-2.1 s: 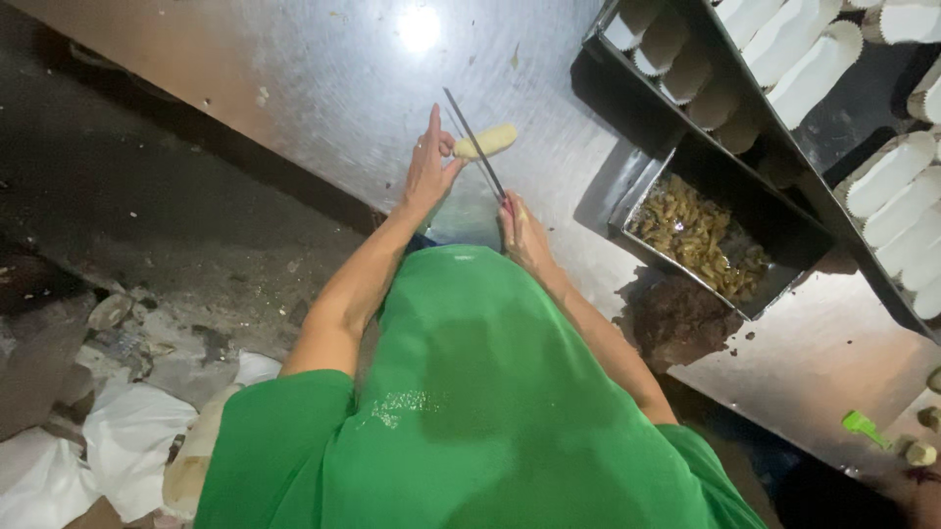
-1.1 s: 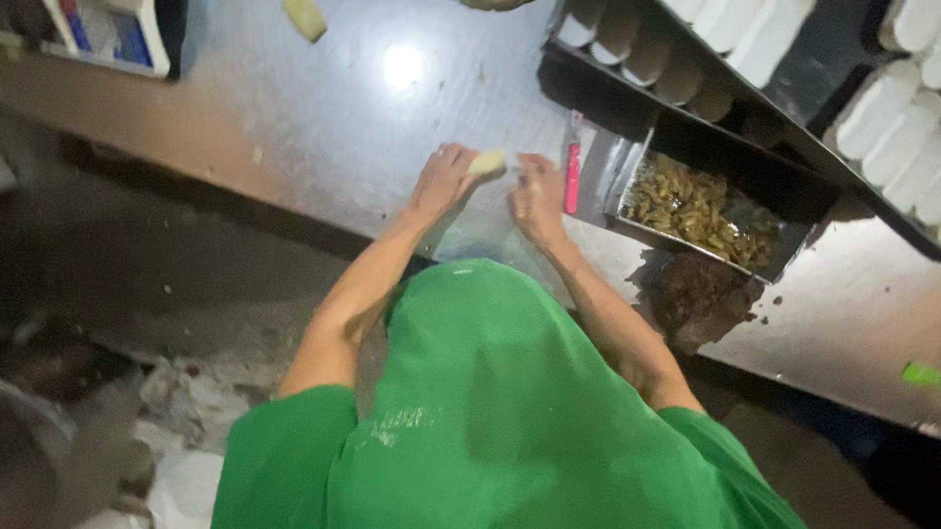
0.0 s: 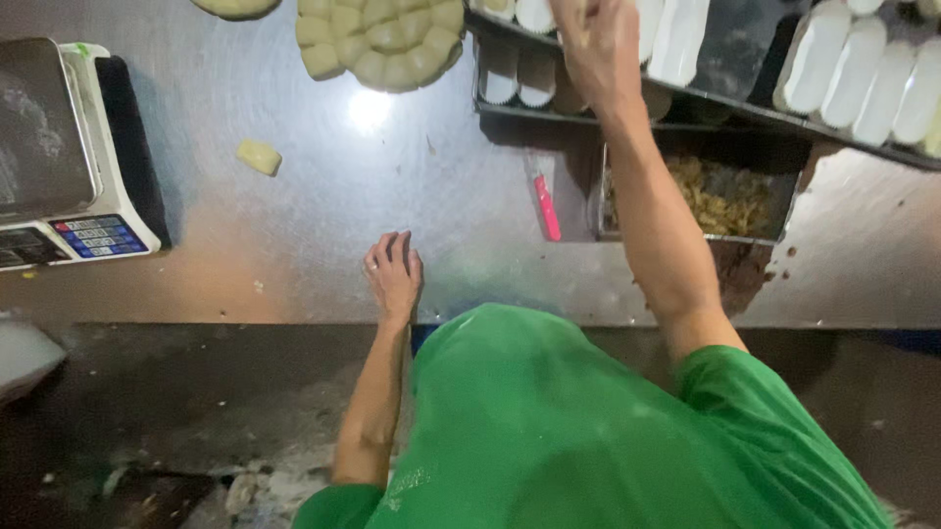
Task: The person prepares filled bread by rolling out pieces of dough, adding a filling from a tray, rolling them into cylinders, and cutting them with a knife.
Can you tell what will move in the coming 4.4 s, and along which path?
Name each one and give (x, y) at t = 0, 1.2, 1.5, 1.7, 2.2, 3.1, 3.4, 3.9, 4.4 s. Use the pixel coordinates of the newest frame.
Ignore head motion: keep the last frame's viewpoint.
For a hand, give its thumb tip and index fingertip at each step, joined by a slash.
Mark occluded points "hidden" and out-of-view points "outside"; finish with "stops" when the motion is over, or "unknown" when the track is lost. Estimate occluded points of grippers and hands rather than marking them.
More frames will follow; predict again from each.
pale dough piece: (259, 156) (259, 156) (259, 156) (259, 156) (259, 156) (432, 307) (431, 334) (452, 334) (642, 266)
left hand: (413, 255)/(405, 235) (372, 244)/(372, 235) (314, 348)/(312, 338) (342, 436)/(330, 429) (370, 515)/(373, 510) (403, 371)/(397, 356) (381, 385)/(357, 349) (420, 390)/(442, 353) (337, 377)/(335, 344)
right hand: (547, 14)/(566, 13) (517, 226)/(516, 215) (457, 220)/(456, 221) (389, 245)/(389, 247) (362, 207)/(363, 187) (396, 395)/(409, 382) (415, 383)/(416, 353) (452, 389)/(450, 361) (581, 344)/(613, 336)

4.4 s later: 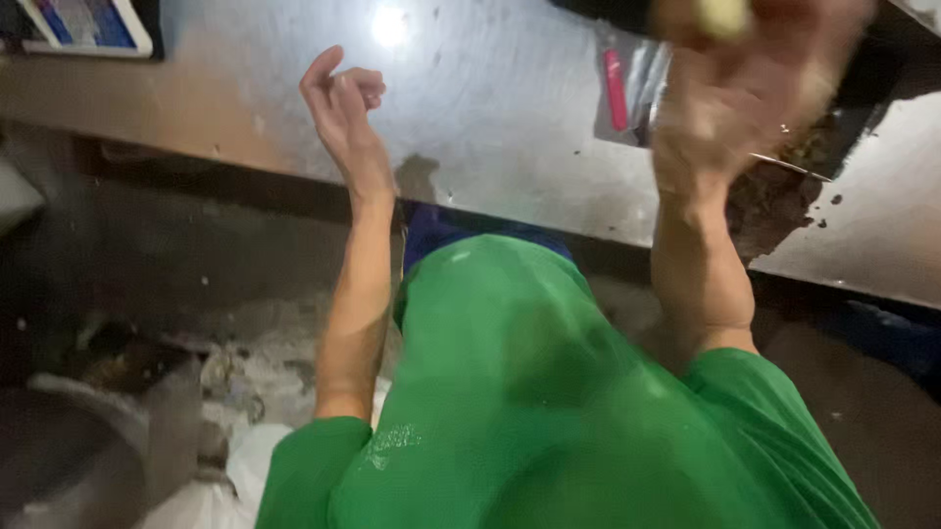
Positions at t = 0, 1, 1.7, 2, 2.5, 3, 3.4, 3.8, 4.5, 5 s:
pale dough piece: (722, 15) (479, 126) (488, 126) (495, 123) (492, 129) (490, 121) (489, 115) (478, 131) stops
golden-brown filling slice: hidden hidden hidden hidden hidden hidden (485, 126) (480, 140) stops
left hand: (351, 82)/(351, 55) (489, 156)/(483, 113) (514, 173)/(519, 143) (518, 177)/(522, 149) (516, 171)/(521, 150) (505, 172)/(503, 146) (477, 158)/(473, 138) (482, 149)/(481, 135) (483, 155)/(486, 139) (475, 152)/(474, 137)
right hand: (646, 42)/(694, 8) (493, 162)/(497, 125) (717, 68)/(729, 50) (716, 76)/(729, 61) (709, 103)/(720, 92) (675, 95)/(663, 87) (492, 131)/(495, 122) (640, 90)/(638, 85) (701, 124)/(712, 105) (753, 85)/(761, 83)

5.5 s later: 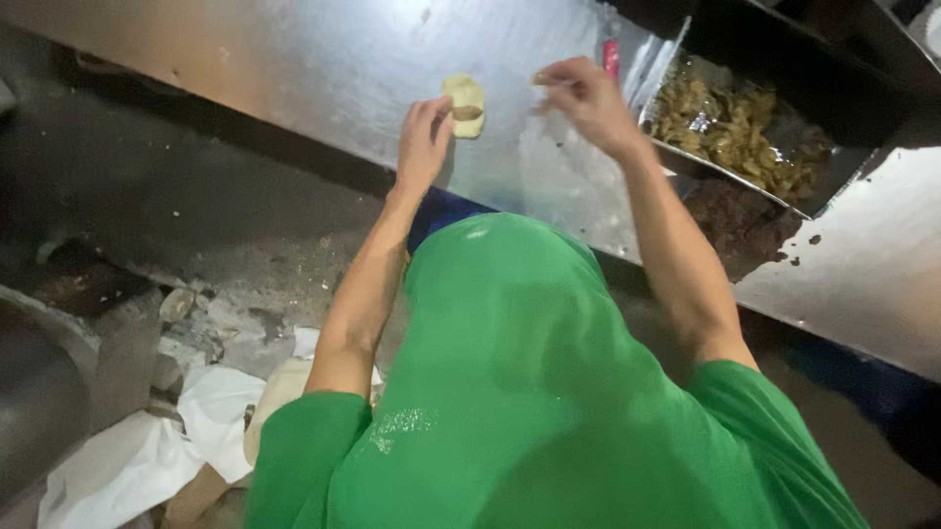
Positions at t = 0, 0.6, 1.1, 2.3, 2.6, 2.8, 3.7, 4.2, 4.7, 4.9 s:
pale dough piece: (463, 106) (487, 112) (480, 111) (485, 117) (485, 117) (485, 117) (485, 117) (485, 125) (480, 118) (480, 114)
golden-brown filling slice: (466, 113) hidden hidden (486, 127) stops
golden-brown filling slice: (541, 79) (490, 110) hidden (486, 117) stops
small lump of dark brown paste: hidden hidden hidden (813, 263) (820, 248) (762, 226) (470, 117) (486, 125) (476, 126) (475, 124)
left hand: (447, 119)/(445, 100) (479, 128)/(482, 109) (484, 112)/(484, 102) (467, 112)/(473, 101) (443, 105)/(450, 91) (450, 104)/(455, 85) (471, 118)/(472, 110) (477, 130)/(470, 99) (477, 139)/(475, 110) (476, 139)/(474, 120)
right hand: (552, 91)/(546, 80) (490, 121)/(492, 108) (754, 251)/(757, 246) (795, 249)/(806, 255) (815, 244)/(818, 238) (769, 183)/(753, 185) (486, 125)/(482, 113) (495, 134)/(494, 117) (487, 136)/(487, 113) (489, 138)/(486, 117)

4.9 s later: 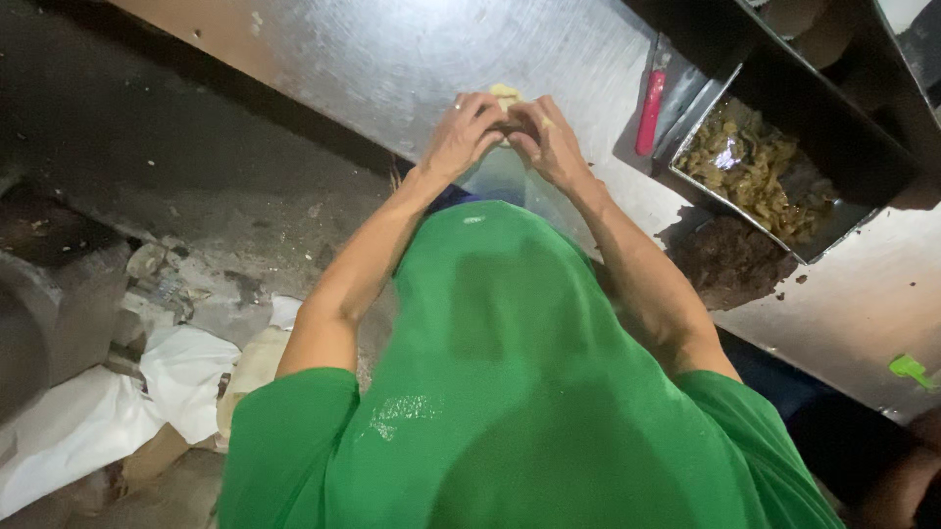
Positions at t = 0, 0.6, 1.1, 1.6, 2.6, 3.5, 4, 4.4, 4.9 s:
left hand: (498, 139)/(501, 119) (505, 137)/(502, 130) (495, 107)/(478, 67) (505, 100)/(473, 41) (497, 144)/(499, 125) (492, 128)/(472, 69) (494, 134)/(487, 71) (487, 95)/(468, 33) (494, 85)/(465, 17)
right hand: (513, 141)/(513, 119) (514, 138)/(513, 123) (527, 103)/(535, 90) (517, 95)/(542, 79) (508, 148)/(509, 126) (515, 124)/(541, 107) (520, 141)/(546, 100) (529, 94)/(547, 82) (515, 83)/(543, 67)

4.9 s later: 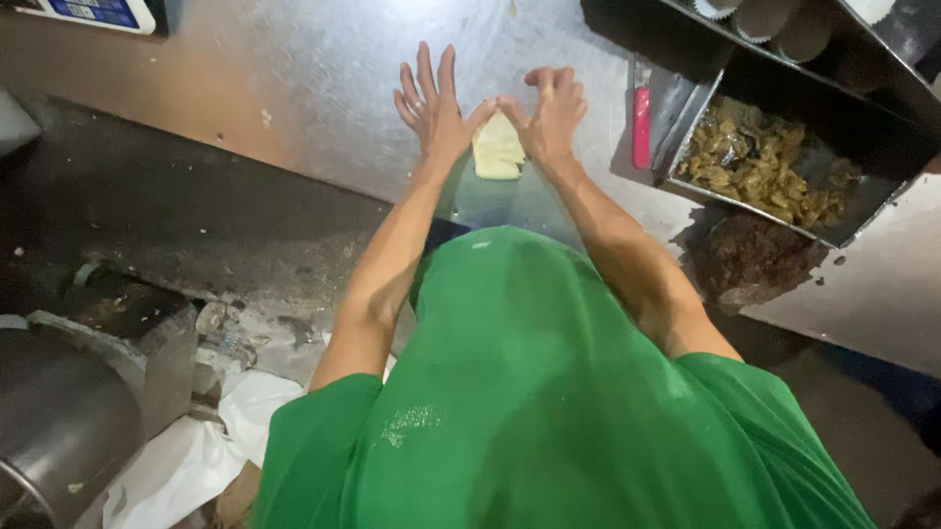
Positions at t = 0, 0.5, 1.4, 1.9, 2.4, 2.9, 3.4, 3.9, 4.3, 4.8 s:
left hand: (487, 109)/(447, 54) (469, 150)/(466, 128) (493, 145)/(450, 84) (490, 134)/(450, 74) (485, 111)/(437, 57) (481, 116)/(444, 57) (461, 149)/(454, 115) (498, 152)/(478, 113) (495, 140)/(459, 70) (500, 120)/(455, 48)
right hand: (506, 104)/(530, 84) (528, 150)/(528, 125) (507, 145)/(534, 123) (522, 140)/(547, 102) (514, 115)/(540, 87) (507, 100)/(530, 77) (524, 150)/(531, 124) (506, 151)/(521, 140) (513, 143)/(545, 112) (523, 111)/(553, 94)

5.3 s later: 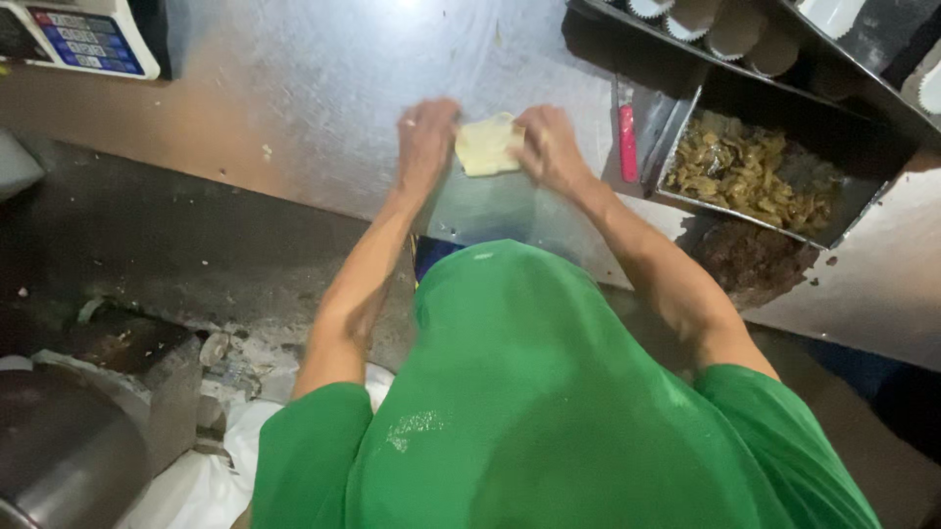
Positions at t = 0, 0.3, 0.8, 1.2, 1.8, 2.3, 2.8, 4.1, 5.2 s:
knife with pink handle: (626, 131) (626, 131) (626, 131) (626, 131) (626, 131) (611, 133) (596, 135) (532, 147) (541, 120)
pale dough piece: (488, 145) (496, 129) (501, 142) (510, 136) (518, 117) (513, 108) (517, 99) (501, 103) (501, 103)
left hand: (467, 133)/(459, 116) (490, 149)/(484, 142) (488, 162)/(482, 142) (490, 132)/(476, 120) (500, 106)/(485, 99) (499, 126)/(497, 98) (507, 118)/(501, 70) (477, 113)/(483, 94) (441, 141)/(447, 114)
right hand: (511, 151)/(515, 133) (503, 147)/(506, 140) (501, 159)/(501, 140) (502, 132)/(511, 126) (509, 107)/(522, 104) (593, 129)/(604, 112) (593, 161)/(601, 144) (545, 185)/(549, 174) (549, 152)/(554, 145)

